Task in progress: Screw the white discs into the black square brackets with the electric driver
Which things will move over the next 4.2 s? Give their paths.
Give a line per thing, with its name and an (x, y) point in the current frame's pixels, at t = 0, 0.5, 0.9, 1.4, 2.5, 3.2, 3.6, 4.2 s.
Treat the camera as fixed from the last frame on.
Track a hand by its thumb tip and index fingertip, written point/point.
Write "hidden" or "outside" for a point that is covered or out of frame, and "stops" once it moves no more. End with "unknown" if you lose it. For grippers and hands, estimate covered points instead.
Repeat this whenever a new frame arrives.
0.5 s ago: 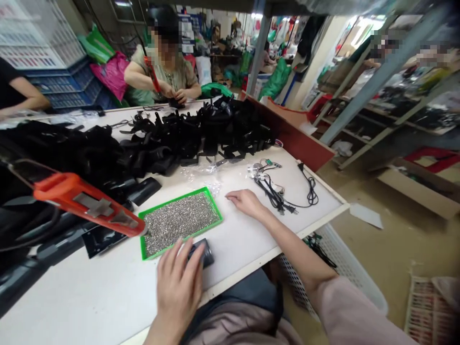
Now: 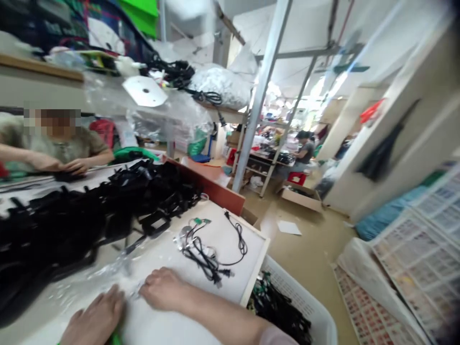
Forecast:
black power cord with green board and white disc: (203, 249) (203, 249) (203, 249) (203, 249) (203, 249) (203, 249) (202, 248) (215, 240)
right hand: (138, 305)/(140, 296) (132, 293)/(134, 294) outside outside outside outside (193, 267)/(197, 264) (213, 223)/(208, 227)

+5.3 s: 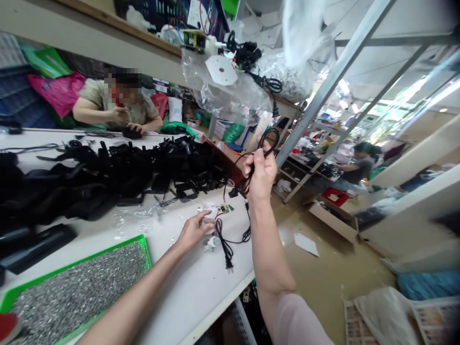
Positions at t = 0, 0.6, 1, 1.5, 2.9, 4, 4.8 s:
black power cord with green board and white disc: (246, 187) (247, 195) (239, 214) (219, 287) (195, 302) (199, 299) (211, 272)
small wired circuit board with motor and disc: (221, 209) (221, 209) (223, 234) (203, 261) (206, 257) (204, 258) (213, 258)
left hand: (212, 224)/(212, 213) (208, 221)/(211, 225) (196, 258)/(204, 258) (170, 322)/(185, 309) (192, 267)/(191, 254) (202, 264)/(198, 258) (195, 258)/(192, 254)
right hand: (260, 148)/(258, 137) (258, 164)/(260, 156) (268, 181)/(270, 174) (243, 262)/(241, 268) (207, 271)/(200, 263) (212, 263)/(204, 264) (229, 255)/(230, 257)

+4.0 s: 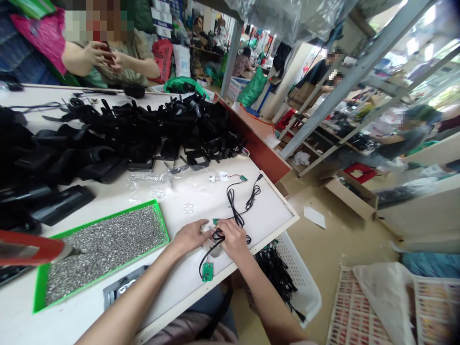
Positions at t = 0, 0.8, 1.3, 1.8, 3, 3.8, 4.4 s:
black power cord with green board and white disc: (210, 259) (222, 238) (217, 266) (211, 272) (208, 267) (220, 248) (240, 252)
small wired circuit board with motor and disc: (215, 225) (224, 227) (222, 243) (220, 237) (214, 255) (236, 242) (226, 236)
left hand: (212, 230)/(208, 224) (205, 225)/(203, 220) (198, 242)/(191, 245) (214, 248)/(216, 240) (184, 229)/(182, 224) (185, 273)/(185, 266) (220, 255)/(223, 254)
right hand: (222, 230)/(215, 230) (241, 225)/(241, 227) (244, 263)/(229, 259) (227, 283)/(218, 282) (234, 282)/(220, 278) (246, 234)/(234, 231) (237, 225)/(231, 230)

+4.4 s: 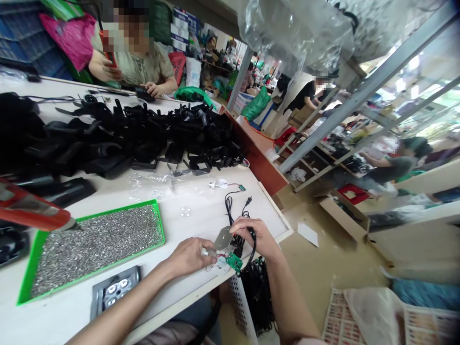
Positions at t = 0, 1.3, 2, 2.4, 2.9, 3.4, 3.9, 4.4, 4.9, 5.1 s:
black power cord with green board and white disc: (236, 259) (225, 244) (218, 241) (215, 261) (209, 258) (207, 253) (210, 269) (213, 254) (215, 225) (213, 222)
small wired circuit board with motor and disc: (224, 240) (231, 222) (202, 241) (200, 248) (200, 242) (200, 239) (224, 219) (239, 204) (233, 211) (233, 211)
left hand: (215, 260)/(217, 260) (201, 239)/(205, 242) (199, 241)/(198, 251) (194, 253)/(197, 243) (183, 254)/(191, 241) (201, 260)/(201, 261) (234, 215)/(234, 225) (245, 204)/(240, 204) (176, 263)/(186, 238) (176, 255)/(185, 248)
right hand: (235, 230)/(229, 235) (245, 219)/(240, 222) (243, 200)/(240, 198) (252, 267)/(237, 242) (237, 285)/(232, 276) (226, 291)/(222, 282) (224, 295)/(217, 286) (235, 277)/(228, 277) (237, 244)/(232, 236) (221, 242)/(215, 240)

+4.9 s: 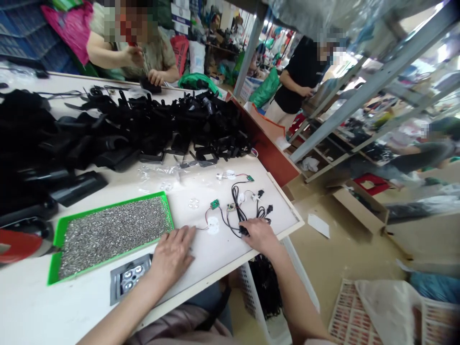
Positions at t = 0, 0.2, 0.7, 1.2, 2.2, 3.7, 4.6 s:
black square bracket: (131, 278) (131, 278) (131, 278) (131, 278) (131, 278) (114, 289) (119, 286)
black power cord with green board and white disc: (223, 216) (220, 213) (216, 216) (218, 211) (211, 246) (174, 273) (175, 273)
left hand: (185, 252)/(194, 229) (185, 244)/(194, 238) (196, 248)/(205, 234) (200, 233)/(207, 228) (197, 261)/(205, 243) (126, 298)/(120, 266) (126, 298)/(122, 268)
right hand: (245, 235)/(240, 227) (228, 232)/(223, 231) (210, 237)/(207, 231) (211, 228)/(200, 220) (206, 242)/(204, 243) (142, 286)/(134, 285) (155, 285)/(140, 275)

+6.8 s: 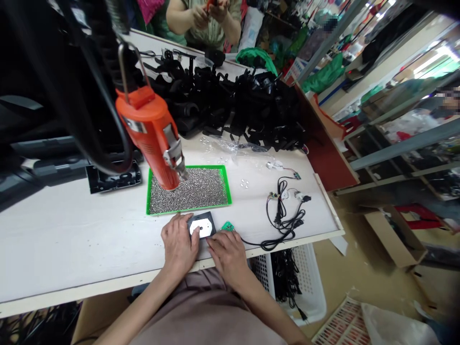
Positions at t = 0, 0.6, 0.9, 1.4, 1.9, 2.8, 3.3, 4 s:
black power cord with green board and white disc: (231, 231) (243, 242) (243, 241) (229, 231) (228, 232) (219, 235) (220, 233) (241, 245)
right hand: (210, 248)/(207, 242) (206, 241)/(202, 227) (201, 245)/(200, 227) (246, 233)/(240, 235) (231, 250)/(228, 247) (214, 229)/(203, 227) (218, 218)/(209, 212) (199, 232)/(201, 226)

